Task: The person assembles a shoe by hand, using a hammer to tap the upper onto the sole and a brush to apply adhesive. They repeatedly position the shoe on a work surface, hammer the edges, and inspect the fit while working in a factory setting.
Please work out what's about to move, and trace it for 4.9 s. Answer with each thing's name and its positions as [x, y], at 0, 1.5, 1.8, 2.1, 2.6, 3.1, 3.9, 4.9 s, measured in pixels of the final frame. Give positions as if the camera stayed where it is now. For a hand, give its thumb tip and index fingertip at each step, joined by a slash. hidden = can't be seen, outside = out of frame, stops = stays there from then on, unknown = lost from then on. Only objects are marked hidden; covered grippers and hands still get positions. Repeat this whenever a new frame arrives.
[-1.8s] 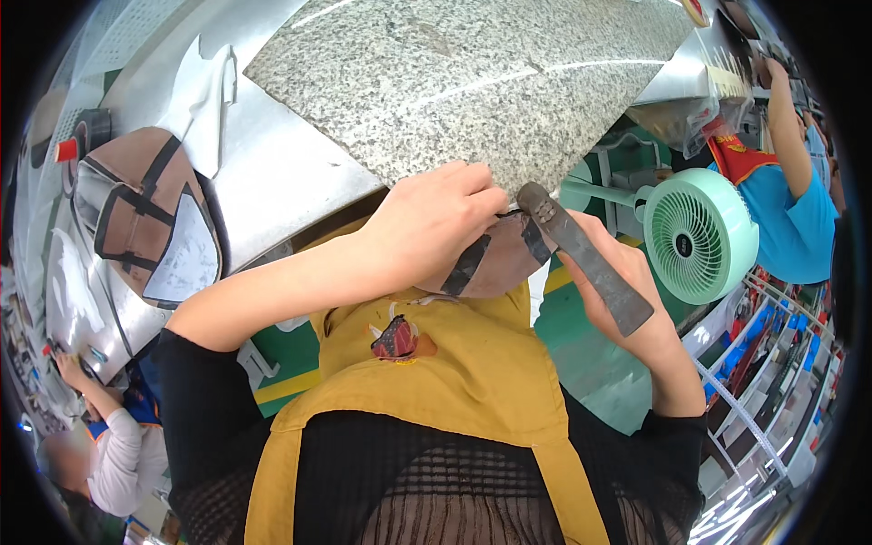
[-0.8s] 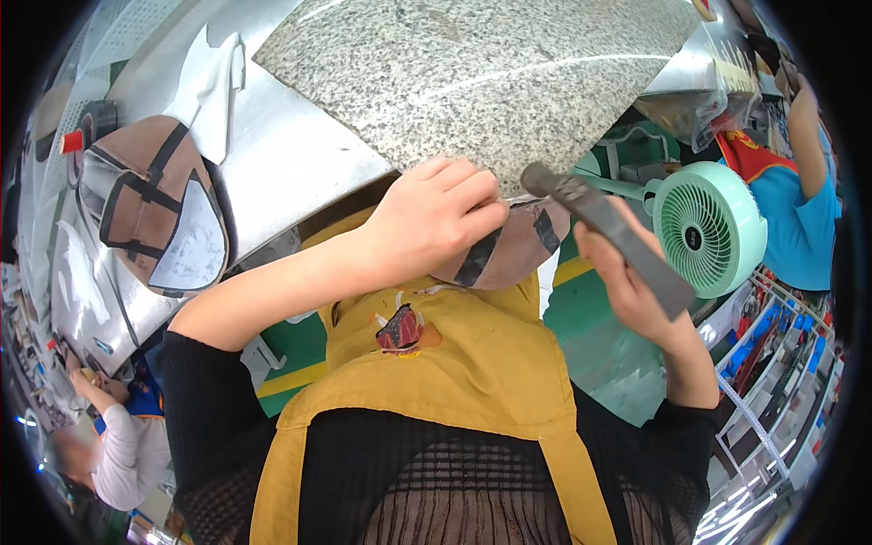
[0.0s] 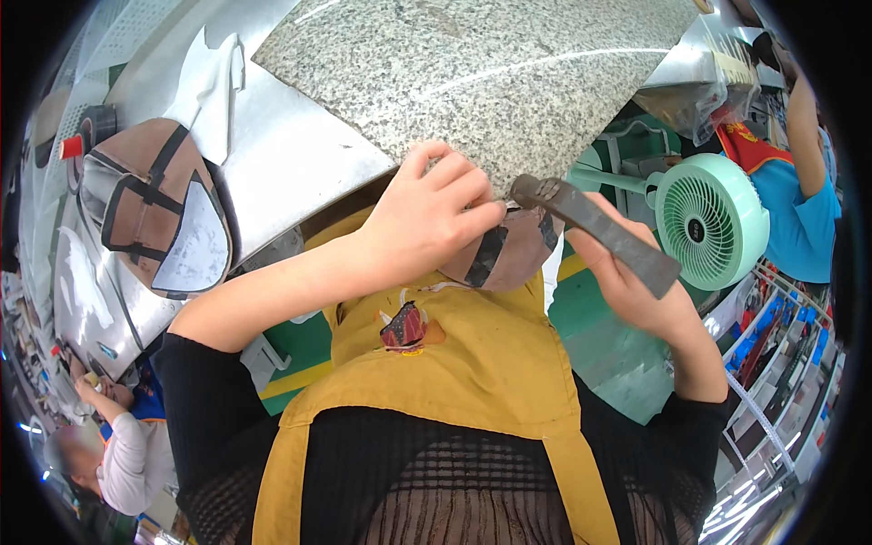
metal hammer with wooden handle: [589, 221] [610, 239] [588, 248] [575, 255] [577, 253] [545, 269] [634, 229] [602, 236]
brown shoe upper with black straps: [501, 251] [490, 259] [487, 259] [483, 263] [485, 265] [480, 273] [488, 261] [485, 263]
left hand: [469, 221]/[493, 208] [487, 211]/[497, 206] [482, 220]/[500, 209] [474, 228]/[497, 218] [465, 230]/[485, 219] [470, 235]/[484, 227] [483, 219]/[504, 211] [472, 225]/[487, 219]
right hand: [575, 242]/[561, 213] [578, 269]/[574, 219] [575, 262]/[569, 230] [563, 280]/[553, 231] [564, 286]/[557, 227] [545, 282]/[535, 243] [595, 253]/[590, 218] [583, 252]/[575, 221]

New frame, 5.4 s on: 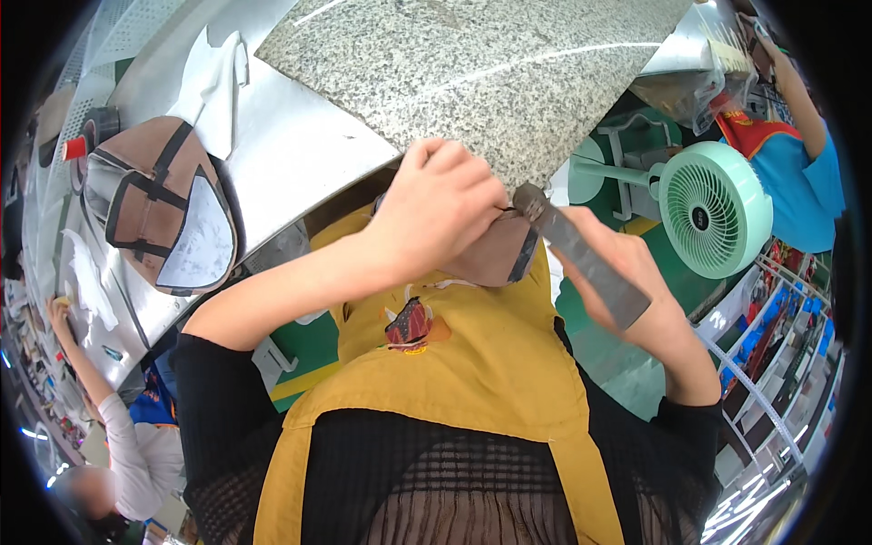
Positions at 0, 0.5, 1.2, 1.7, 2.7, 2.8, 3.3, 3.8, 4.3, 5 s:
metal hammer with wooden handle: [570, 243] [586, 222] [586, 233] [622, 218] [615, 226] [586, 237] [596, 228] [595, 216] [588, 226] [604, 203]
left hand: [479, 214]/[491, 206] [475, 226]/[488, 215] [493, 204]/[505, 190] [480, 222]/[503, 208] [472, 226]/[496, 217] [476, 223]/[497, 215] [492, 207]/[506, 197] [486, 220]/[502, 211] [477, 223]/[494, 215] [488, 215]/[483, 209]
right hand: [568, 255]/[557, 221] [572, 249]/[559, 213] [575, 244]/[569, 214] [600, 234]/[589, 198] [585, 251]/[578, 205] [572, 257]/[567, 210] [579, 241]/[569, 210] [578, 245]/[564, 199] [573, 245]/[564, 209] [590, 232]/[579, 234]

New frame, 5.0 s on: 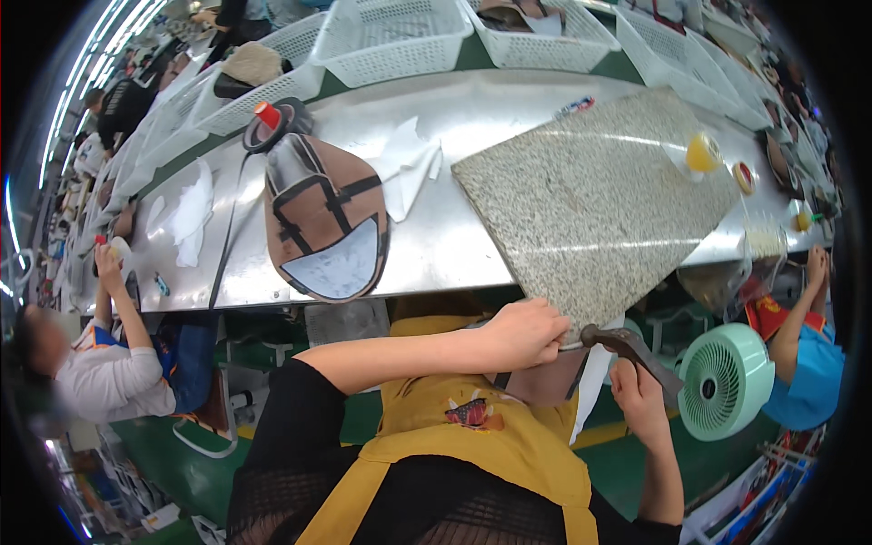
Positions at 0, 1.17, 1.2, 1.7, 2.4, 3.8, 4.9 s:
metal hammer with wooden handle: [631, 349] [619, 287] [616, 274] [613, 244] [613, 244] [647, 338] [605, 361]
brown shoe upper with black straps: [537, 379] [511, 384] [511, 384] [491, 398] [552, 356] [552, 369] [543, 368]
left hand: [551, 344]/[550, 339] [517, 384]/[511, 366] [514, 381]/[508, 365] [509, 370]/[506, 365] [554, 329]/[552, 326] [557, 335]/[565, 331] [542, 335]/[555, 329]
right hand: [617, 369]/[609, 371] [613, 296]/[619, 276] [612, 284]/[619, 264] [548, 402]/[552, 379] [606, 335]/[614, 323] [616, 355]/[612, 332] [597, 373]/[598, 346]

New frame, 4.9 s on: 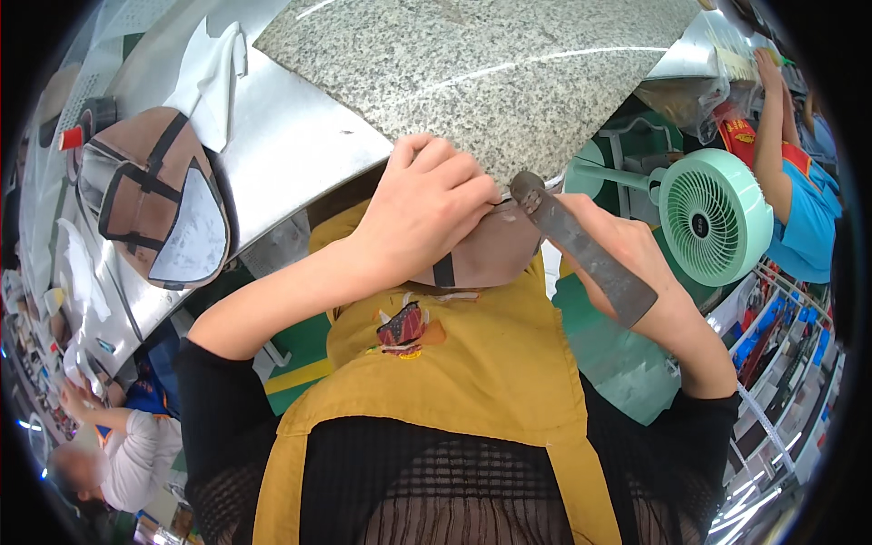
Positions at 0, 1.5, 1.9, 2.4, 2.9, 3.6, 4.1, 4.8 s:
metal hammer with wooden handle: [572, 240] [551, 255] [624, 211] [621, 214] [585, 224] [591, 241] [558, 248] [539, 264]
left hand: [470, 208]/[487, 196] [468, 218]/[481, 206] [488, 202]/[489, 196] [479, 206]/[485, 203] [475, 216]/[495, 204] [460, 217]/[482, 208] [457, 212]/[475, 200] [458, 212]/[470, 207]
right hand: [563, 253]/[557, 214] [549, 262]/[538, 221] [591, 240]/[579, 205] [583, 231]/[573, 207] [576, 236]/[559, 215] [565, 261]/[551, 215] [550, 266]/[540, 216] [535, 271]/[526, 226]

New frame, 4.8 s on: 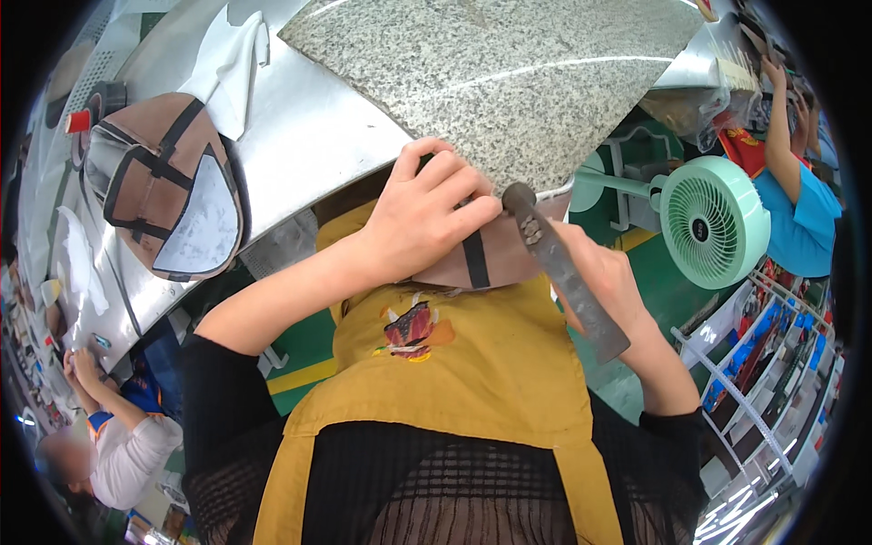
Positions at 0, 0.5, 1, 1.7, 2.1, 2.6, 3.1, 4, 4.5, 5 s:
metal hammer with wooden handle: [556, 260] [550, 262] [556, 110] [577, 118] [577, 118] [577, 118] [556, 109] [621, 217] [625, 220] [577, 244]
brown shoe upper with black straps: [488, 256] [483, 261] [477, 281] [465, 318] [466, 281] [477, 249] [477, 244] [492, 249] stops
left hand: [474, 210]/[487, 204] [473, 212]/[482, 208] [464, 239]/[472, 232] [488, 292]/[479, 273] [519, 244]/[507, 237] [513, 200]/[513, 192] [518, 199]/[515, 191] [493, 210]/[523, 195] [490, 212]/[511, 198] [490, 211]/[511, 198]
right hand: [550, 268]/[543, 224] [549, 262]/[537, 218] [556, 153]/[561, 112] [530, 279]/[534, 259] [546, 239]/[558, 213] [553, 203]/[565, 184] [565, 128]/[575, 90] [602, 238]/[600, 197] [586, 252]/[583, 199] [563, 247]/[572, 220]

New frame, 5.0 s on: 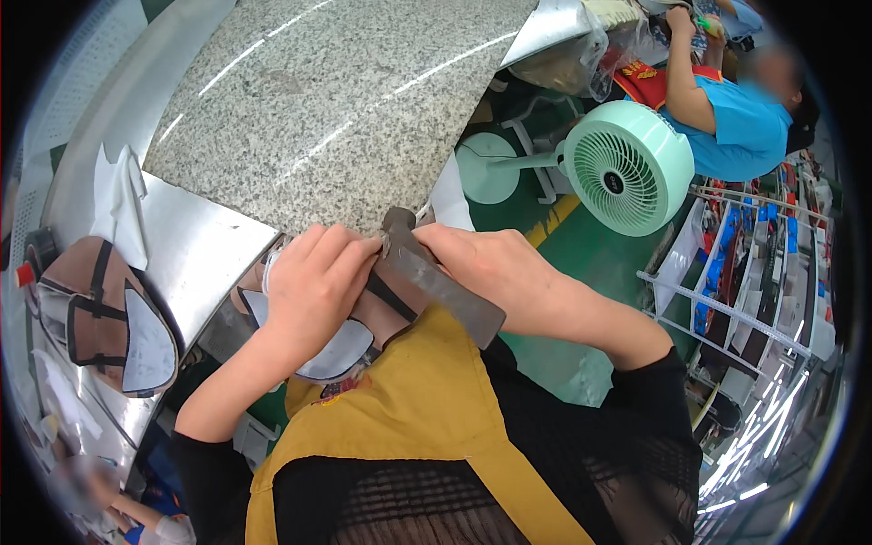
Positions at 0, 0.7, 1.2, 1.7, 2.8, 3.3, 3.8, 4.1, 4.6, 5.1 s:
metal hammer with wooden handle: [429, 277] [460, 230] [426, 273] [425, 275] [446, 282] [464, 275] [406, 286] [434, 264] [440, 266] [423, 146]
brown shoe upper with black straps: [365, 300] [362, 310] [355, 315] [358, 318] [355, 315] [354, 315] [355, 314] [356, 312] [357, 308] [356, 327]
left hand: [360, 263]/[372, 246] [357, 274]/[370, 254] [353, 275]/[363, 252] [350, 282]/[365, 258] [348, 283]/[360, 260] [362, 307]/[349, 272] [360, 304]/[346, 269] [359, 303]/[344, 268] [344, 304]/[344, 268] [314, 327]/[326, 305]
right hand: [431, 275]/[432, 247] [453, 260]/[426, 232] [440, 296]/[417, 245] [451, 282]/[412, 248] [434, 297]/[404, 259] [440, 302]/[412, 258] [434, 272]/[421, 257] [450, 261]/[445, 257] [436, 278]/[405, 238] [415, 149]/[412, 127]

